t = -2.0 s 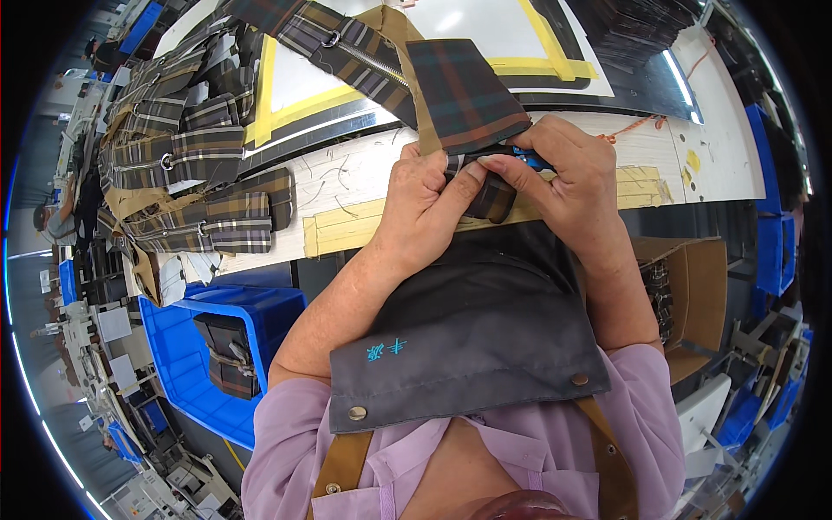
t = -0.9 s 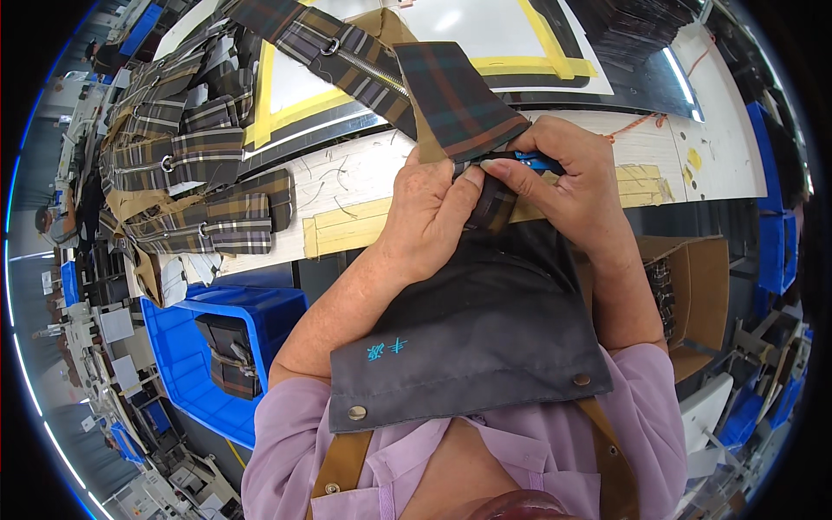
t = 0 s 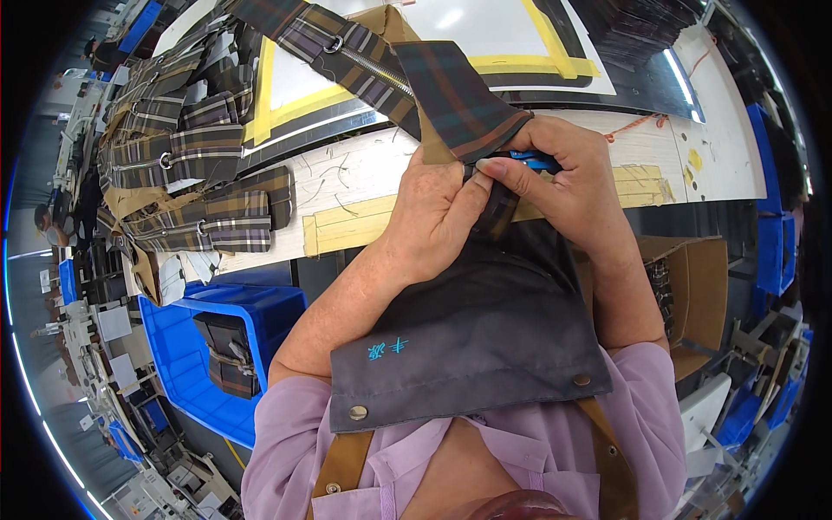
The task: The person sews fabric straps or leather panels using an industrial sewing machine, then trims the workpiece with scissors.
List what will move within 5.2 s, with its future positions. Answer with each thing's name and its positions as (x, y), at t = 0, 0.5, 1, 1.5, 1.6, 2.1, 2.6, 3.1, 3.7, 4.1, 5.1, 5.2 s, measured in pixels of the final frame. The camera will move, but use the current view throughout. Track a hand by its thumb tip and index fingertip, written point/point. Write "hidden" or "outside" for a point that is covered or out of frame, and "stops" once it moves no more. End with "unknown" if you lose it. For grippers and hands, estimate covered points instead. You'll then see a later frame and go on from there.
long plaid strap with tan lining and metal rings: (373, 71) (410, 86) (438, 62) (436, 40) (439, 40) (296, 67) hidden (252, 90) (237, 157) (258, 148) (229, 74) (229, 74)
dark green and red plaid fabric panel: (455, 100) (483, 53) (544, 57) (544, 57) (544, 57) (524, 54) (530, 32) (522, 39) (398, 84) (398, 80) (430, 87) (421, 87)
blue thread snips: (533, 160) (576, 122) (672, 125) (712, 128) stops
left hand: (478, 185)/(475, 198) (512, 216)/(506, 227) (386, 148)/(384, 131) (495, 156)/(487, 137) (517, 161)/(511, 140) (44, 144)/(57, 126) unknown
right hand: (486, 172)/(510, 160) (513, 116)/(532, 118) (640, 108)/(657, 111) (682, 104)/(695, 88) (659, 120)/(651, 86) (547, 114)/(535, 71) (570, 85)/(559, 56) (586, 92)/(575, 67) (451, 63)/(443, 46) (457, 61)/(440, 49) (488, 36)/(452, 10) (486, 19)/outside

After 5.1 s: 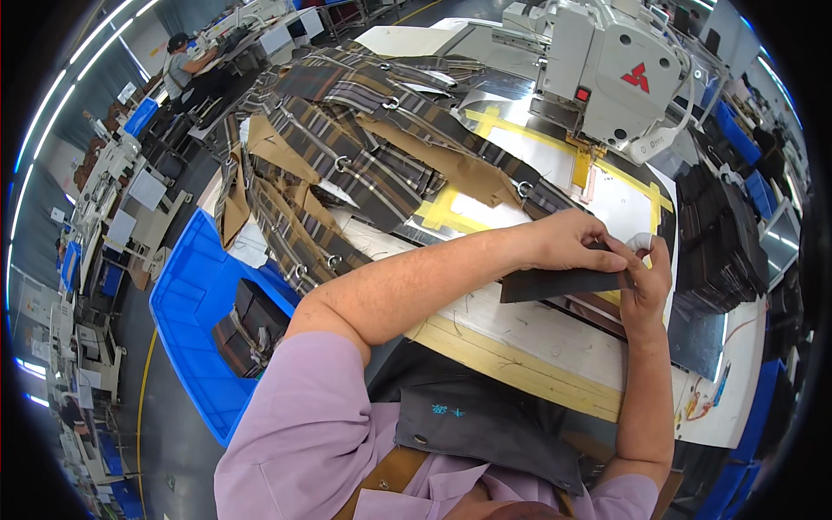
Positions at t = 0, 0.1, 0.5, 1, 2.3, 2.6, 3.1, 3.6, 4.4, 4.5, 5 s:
dark green and red plaid fabric panel: (562, 281) (553, 272) (555, 272) (557, 271) (556, 265) (555, 267) (557, 267) (555, 266) (552, 270) stops
left hand: (618, 268)/(603, 253) (595, 254)/(588, 236) (589, 253)/(585, 246) (584, 247)/(582, 239) (585, 237)/(580, 229) (586, 251)/(580, 239) (586, 251)/(581, 240) (586, 249)/(581, 239) (586, 259)/(583, 247) (583, 261)/(581, 249) (582, 262)/(578, 254)
right hand: (616, 265)/(610, 237) (622, 253)/(623, 222) (603, 258)/(607, 249) (616, 252)/(613, 246) (606, 266)/(604, 264) (619, 256)/(622, 254) (606, 262)/(609, 256) (624, 250)/(627, 248) (609, 255)/(613, 249) (604, 257)/(606, 248) (610, 250)/(612, 243)

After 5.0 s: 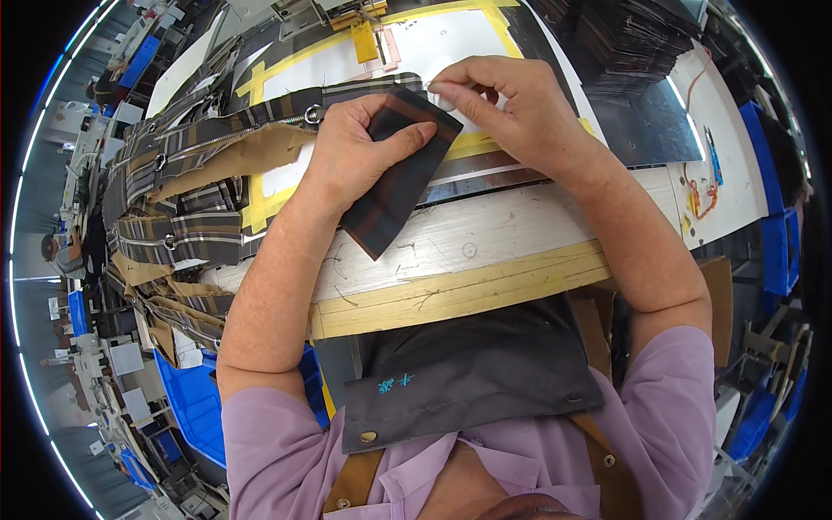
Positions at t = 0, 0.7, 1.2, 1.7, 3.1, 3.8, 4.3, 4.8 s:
dark green and red plaid fabric panel: (402, 174) (402, 180) (404, 180) (403, 180) (415, 179) (421, 171) (420, 166) (407, 148)
left hand: (428, 133)/(425, 125) (440, 144)/(429, 132) (441, 143)/(430, 130) (440, 141)/(431, 133) (449, 160)/(432, 128) (447, 157)/(429, 126) (446, 149)/(426, 121) (423, 108)/(406, 95)
right hand: (444, 97)/(448, 86) (441, 108)/(439, 97) (444, 109)/(444, 97) (443, 107)/(441, 97) (442, 106)/(445, 97) (451, 95)/(454, 90) (500, 44)/(503, 41) (503, 172)/(525, 161)

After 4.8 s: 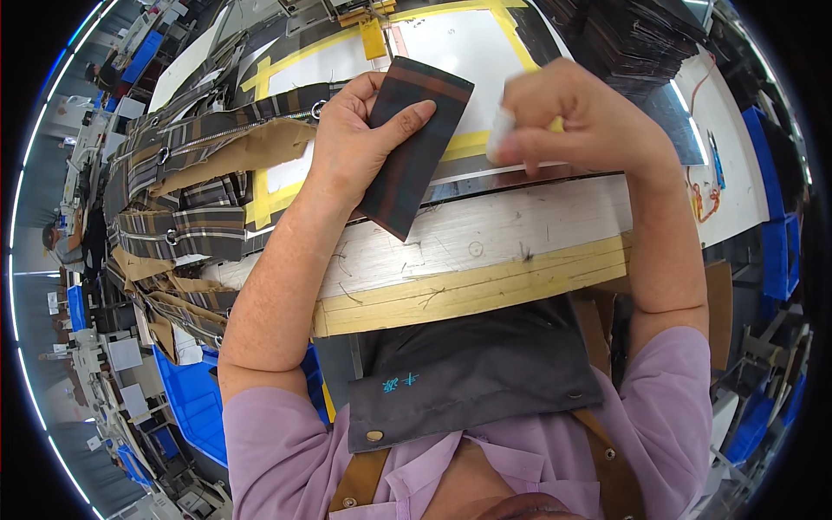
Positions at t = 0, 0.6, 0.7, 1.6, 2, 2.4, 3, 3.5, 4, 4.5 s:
long plaid strap with tan lining and metal rings: (224, 138) (224, 138) (224, 138) (224, 138) (224, 138) (202, 149) (223, 136) (199, 150) (204, 126) (214, 110)
dark green and red plaid fabric panel: (415, 146) (482, 181) (488, 182) (489, 113) outside hidden hidden hidden hidden hidden
left hand: (431, 106)/(414, 93) (437, 116)/(429, 98) (440, 122)/(434, 112) (386, 86)/(390, 102) (415, 99)/(404, 91) (362, 116)/(335, 76) (246, 149)/(242, 87) (342, 116)/(371, 85) (332, 84)/(360, 61) (330, 79)/(358, 59)
right hand: (512, 172)/(533, 161) (459, 123)/(462, 127) (462, 130)/(467, 135) (500, 117)/(500, 94) unknown

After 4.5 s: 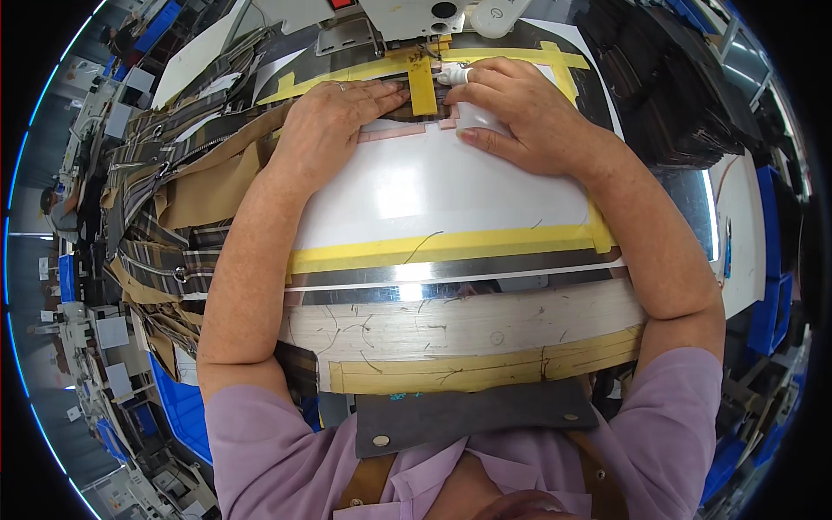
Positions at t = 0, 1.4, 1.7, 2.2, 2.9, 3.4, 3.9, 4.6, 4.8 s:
long plaid strap with tan lining and metal rings: (227, 143) (227, 146) (226, 148) (225, 148) (226, 143) (224, 143) (228, 139) (240, 133) (239, 124)
right hand: (465, 133)/(457, 103) (467, 136)/(463, 106) (470, 134)/(465, 102) (470, 131)/(460, 92) (468, 131)/(456, 95) (465, 128)/(457, 94) (468, 127)/(458, 95) (473, 103)/(480, 81) (478, 95)/(481, 79)

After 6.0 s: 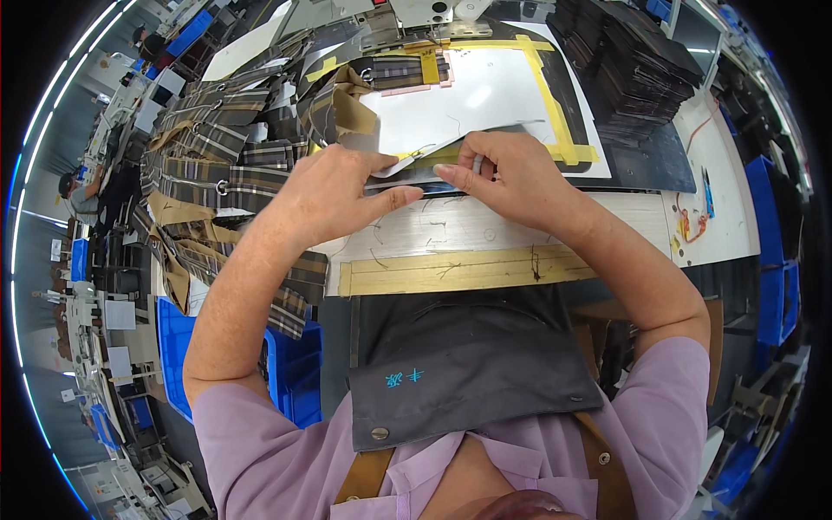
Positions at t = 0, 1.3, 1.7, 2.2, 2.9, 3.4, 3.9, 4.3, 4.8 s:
long plaid strap with tan lining and metal rings: (338, 114) (347, 106) (367, 114) (367, 114) (369, 107) (370, 107) (370, 106) (378, 104) (376, 104)
left hand: (399, 185)/(383, 174) (433, 96)/(411, 103) (407, 101)/(417, 74) (407, 102)/(410, 77) (411, 102)/(409, 77) (412, 104)/(409, 77) (410, 105)/(411, 76) (429, 136)/(424, 104) (455, 152)/(469, 128)
right hand: (444, 175)/(473, 181) (490, 98)/(470, 73) (482, 108)/(461, 80) (478, 111)/(459, 80) (475, 115)/(459, 81) (478, 115)/(458, 80) (473, 109)/(461, 78) (488, 91)/(475, 52) (494, 59)/(483, 45)

